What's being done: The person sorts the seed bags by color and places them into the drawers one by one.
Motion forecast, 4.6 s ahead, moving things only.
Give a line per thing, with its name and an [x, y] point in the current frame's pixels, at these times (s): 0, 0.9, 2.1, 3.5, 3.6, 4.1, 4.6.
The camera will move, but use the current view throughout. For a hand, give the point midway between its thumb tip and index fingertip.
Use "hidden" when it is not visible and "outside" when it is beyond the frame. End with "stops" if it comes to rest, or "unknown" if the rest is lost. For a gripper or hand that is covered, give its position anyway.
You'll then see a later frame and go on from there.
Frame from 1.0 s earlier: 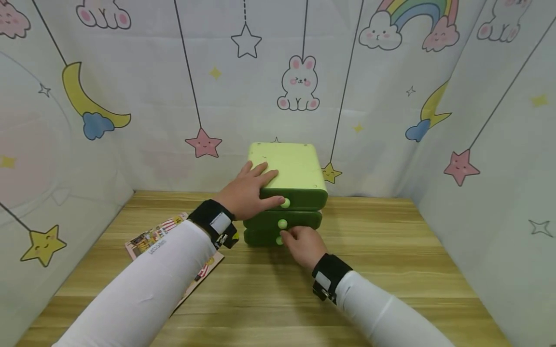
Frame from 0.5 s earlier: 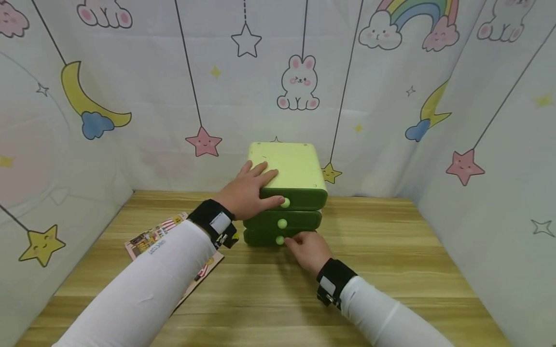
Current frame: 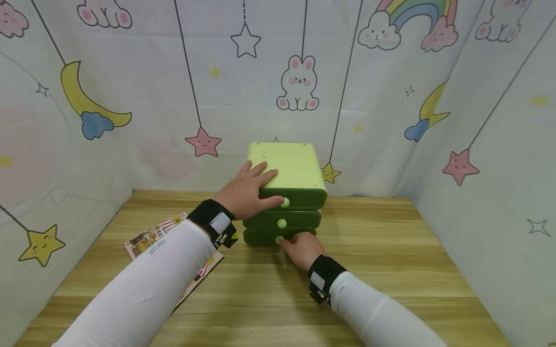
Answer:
dark green drawer with round knob: [277, 237] [276, 237] [276, 239] [278, 232] [279, 233] [281, 237] [286, 245]
right hand: [280, 246] [277, 245] [278, 246] [279, 240] [279, 241] [281, 247] [285, 258]

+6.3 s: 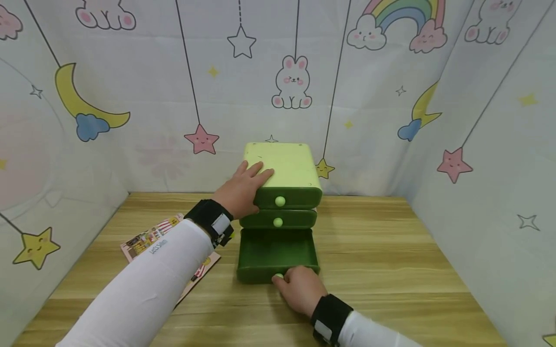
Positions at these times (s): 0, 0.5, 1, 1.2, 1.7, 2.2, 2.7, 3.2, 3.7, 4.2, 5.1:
pink seed packet with striped awning: [199, 272] [199, 272] [199, 272] [199, 272] [199, 272] [199, 272] [199, 272] [199, 272] [199, 272] [196, 259] [193, 240]
right hand: [276, 284] [280, 286] [284, 287] [290, 274] [323, 231] [336, 221] [341, 223] [340, 223] stops

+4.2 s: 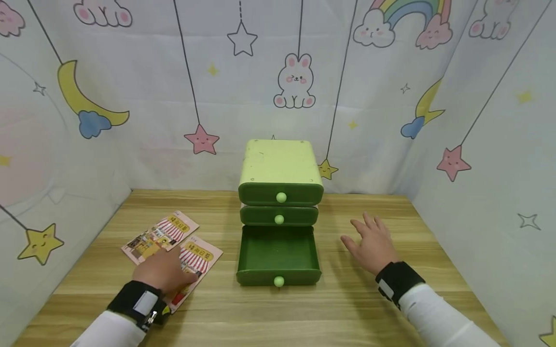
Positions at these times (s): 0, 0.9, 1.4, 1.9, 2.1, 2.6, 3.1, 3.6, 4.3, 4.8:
pink seed packet with striped awning: [191, 269] [188, 250] [199, 266] [244, 265] [255, 265] [270, 262] [286, 267] [289, 268] [287, 258] [282, 253]
left hand: [186, 262] [180, 238] [196, 245] [239, 241] [249, 243] [236, 233] [215, 230] [208, 231] stops
right hand: [341, 228] [339, 228] [324, 235] [287, 247] [274, 260] [284, 263] [295, 265] [297, 267] [296, 258] [293, 248]

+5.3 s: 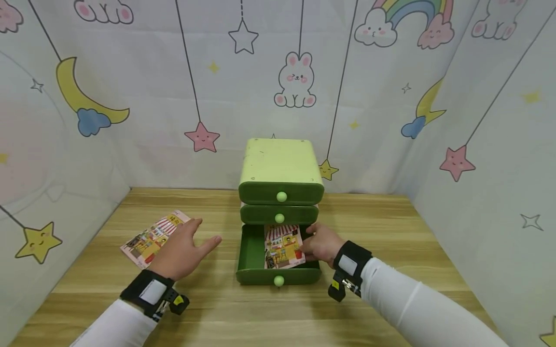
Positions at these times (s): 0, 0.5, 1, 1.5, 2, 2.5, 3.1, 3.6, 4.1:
pink seed packet with striped awning: [157, 238] [157, 238] [157, 238] [157, 238] [157, 238] [157, 238] [164, 236] [164, 235] [175, 235]
right hand: [299, 240] [298, 240] [299, 238] [317, 230] [340, 222] [344, 224] [342, 226] stops

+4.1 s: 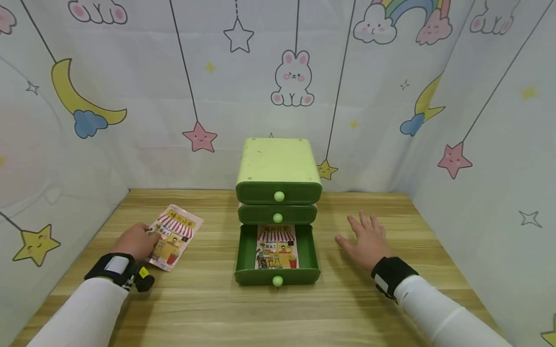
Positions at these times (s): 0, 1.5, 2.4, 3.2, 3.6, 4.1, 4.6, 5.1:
pink seed packet with striped awning: [172, 237] [246, 203] [272, 212] [286, 243] [287, 251] [288, 256] stops
left hand: [151, 231] [233, 208] [255, 219] [226, 214] [219, 214] [217, 217] unknown
right hand: [337, 225] [291, 224] [286, 232] [302, 254] [303, 260] [303, 263] [303, 267] [302, 261]

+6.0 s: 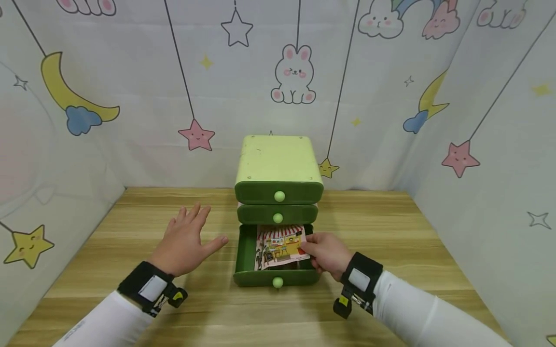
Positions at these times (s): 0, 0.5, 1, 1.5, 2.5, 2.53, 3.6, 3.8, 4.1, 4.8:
dark green drawer with round knob: [276, 260] [276, 260] [276, 260] [276, 260] [276, 260] [276, 260] [278, 259] [278, 258] [278, 256] [277, 248]
right hand: [295, 242] [296, 240] [299, 240] [298, 240] [276, 296] [276, 296] [272, 289] [272, 288] [271, 283] [272, 266]

